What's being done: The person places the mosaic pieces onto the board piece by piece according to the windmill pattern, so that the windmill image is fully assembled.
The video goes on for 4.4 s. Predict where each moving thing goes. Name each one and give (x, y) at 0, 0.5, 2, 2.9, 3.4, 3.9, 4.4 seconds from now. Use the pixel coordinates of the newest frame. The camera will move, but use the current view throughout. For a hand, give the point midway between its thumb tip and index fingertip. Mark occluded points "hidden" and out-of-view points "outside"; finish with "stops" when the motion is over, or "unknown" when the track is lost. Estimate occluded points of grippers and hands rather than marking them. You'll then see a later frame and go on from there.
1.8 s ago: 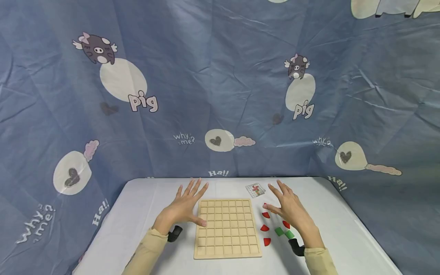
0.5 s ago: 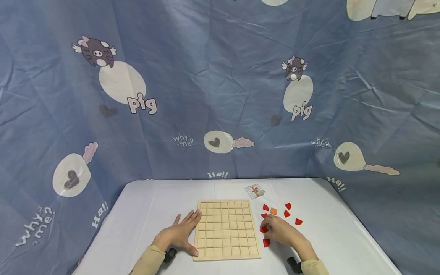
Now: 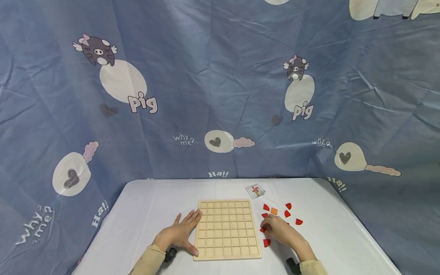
red quarter-circle mosaic piece: (263, 229) (263, 228) (266, 227) (264, 227) (264, 226) (255, 218) (236, 208)
right hand: (259, 230) (259, 229) (260, 223) (260, 226) (260, 226) (250, 218) (232, 208)

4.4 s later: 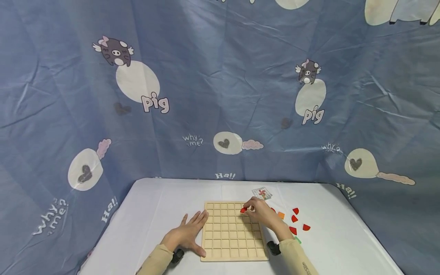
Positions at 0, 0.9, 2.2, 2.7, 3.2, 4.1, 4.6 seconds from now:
red quarter-circle mosaic piece: (243, 210) (232, 212) stops
right hand: (239, 210) (228, 212) (227, 213) (227, 213) (228, 212) (242, 210) (262, 211)

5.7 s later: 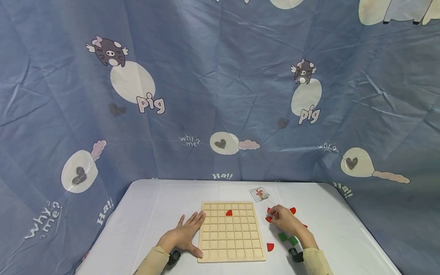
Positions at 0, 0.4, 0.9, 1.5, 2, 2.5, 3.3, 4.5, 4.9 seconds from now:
red quarter-circle mosaic piece: (269, 219) (269, 219) (269, 220) (269, 219) (265, 215) (251, 214) (232, 219) stops
right hand: (265, 218) (265, 220) (265, 220) (265, 220) (258, 217) (245, 215) (227, 220) stops

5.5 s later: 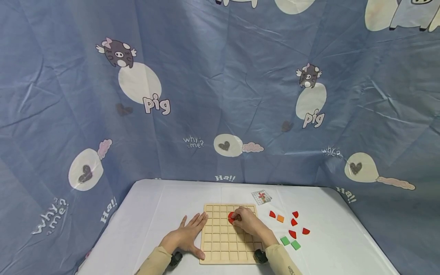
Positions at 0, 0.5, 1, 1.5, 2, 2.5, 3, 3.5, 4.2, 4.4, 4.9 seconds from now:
right hand: (228, 221) (228, 219) (245, 214) (264, 212) (267, 212) (267, 214) (266, 214) stops

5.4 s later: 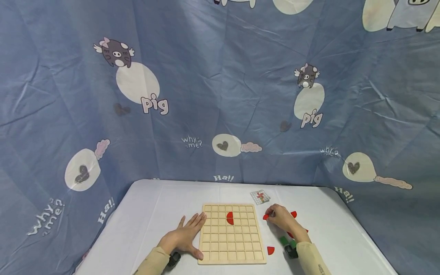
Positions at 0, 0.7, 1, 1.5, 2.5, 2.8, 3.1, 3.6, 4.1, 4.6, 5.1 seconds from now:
red quarter-circle mosaic piece: (265, 217) (254, 217) (244, 219) (238, 221) stops
right hand: (262, 217) (251, 217) (241, 219) (233, 222) (233, 221) (239, 216) (255, 213) (283, 212) (292, 213) (290, 215) (289, 215)

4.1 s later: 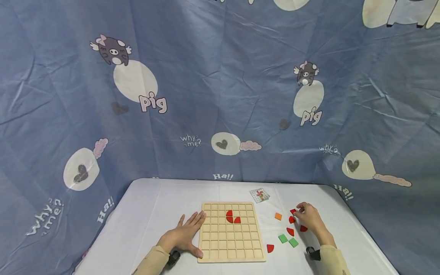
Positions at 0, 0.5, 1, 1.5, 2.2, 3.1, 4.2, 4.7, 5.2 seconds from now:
red quarter-circle mosaic piece: (293, 212) (293, 211) (293, 211) (293, 212) (287, 210) (250, 217) (243, 218) stops
right hand: (292, 211) (290, 213) (288, 212) (289, 213) (281, 212) (244, 218) (238, 219) stops

